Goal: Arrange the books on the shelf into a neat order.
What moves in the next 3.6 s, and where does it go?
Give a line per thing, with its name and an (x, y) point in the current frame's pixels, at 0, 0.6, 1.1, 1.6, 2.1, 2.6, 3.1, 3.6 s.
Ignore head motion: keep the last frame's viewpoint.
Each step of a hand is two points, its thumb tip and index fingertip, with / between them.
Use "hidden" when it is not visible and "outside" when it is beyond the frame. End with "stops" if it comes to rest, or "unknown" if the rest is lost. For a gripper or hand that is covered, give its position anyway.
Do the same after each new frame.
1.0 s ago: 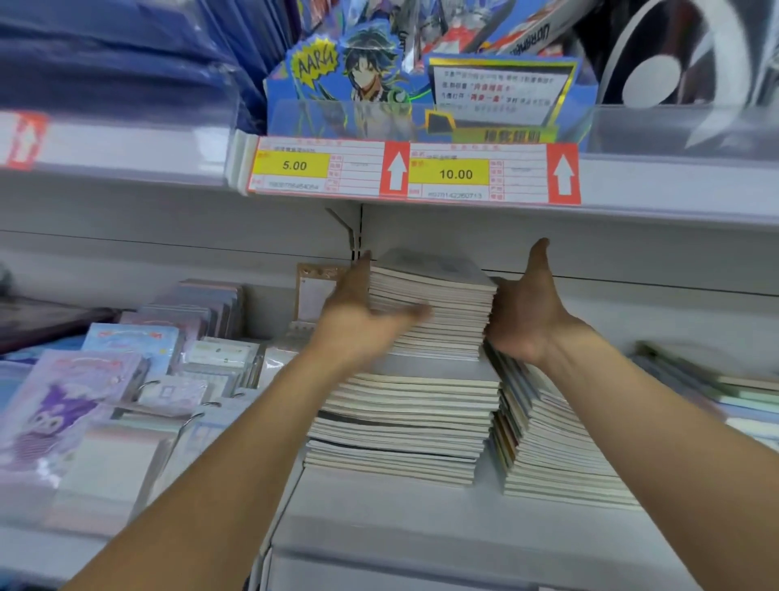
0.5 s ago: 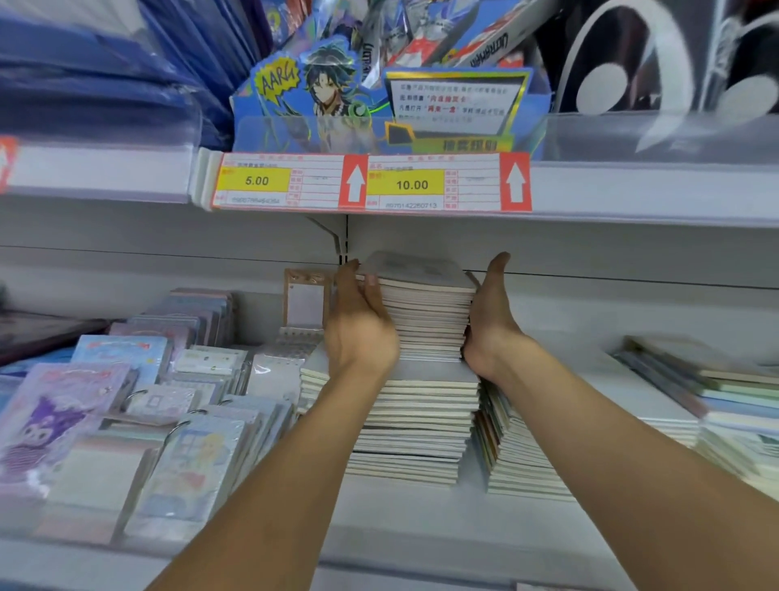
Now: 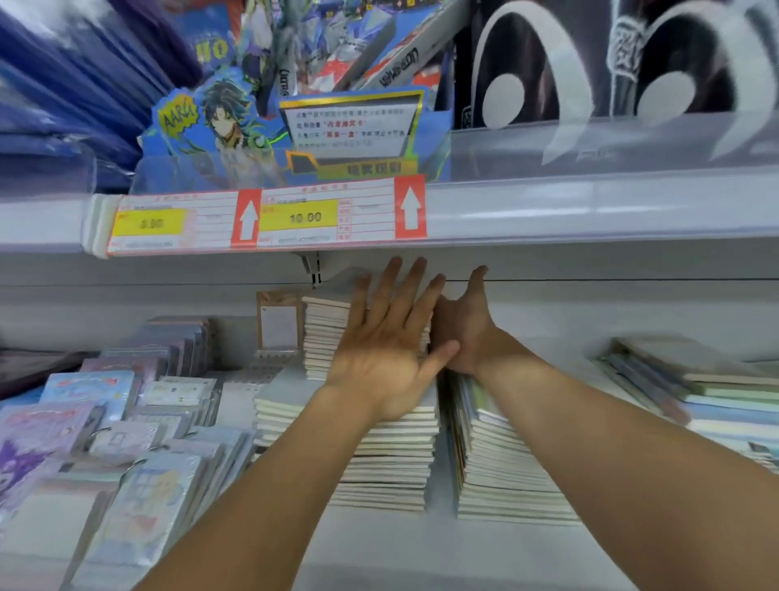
stack of small grey-covered notebooks: (341, 319) (332, 328) (376, 329) (340, 331) (370, 333) stops
left hand: (452, 337)/(438, 270) (432, 321)/(417, 274) (295, 288)/(307, 302) (228, 267)/(325, 299) (331, 297)/(315, 275) (331, 299)/(319, 286) (360, 377)/(326, 306) (345, 378)/(310, 350)
right hand: (471, 262)/(444, 285) (459, 242)/(409, 283) (431, 262)/(414, 284) (323, 378)/(323, 267) (404, 312)/(421, 325) (402, 298)/(420, 288) (384, 386)/(413, 314) (413, 376)/(425, 359)

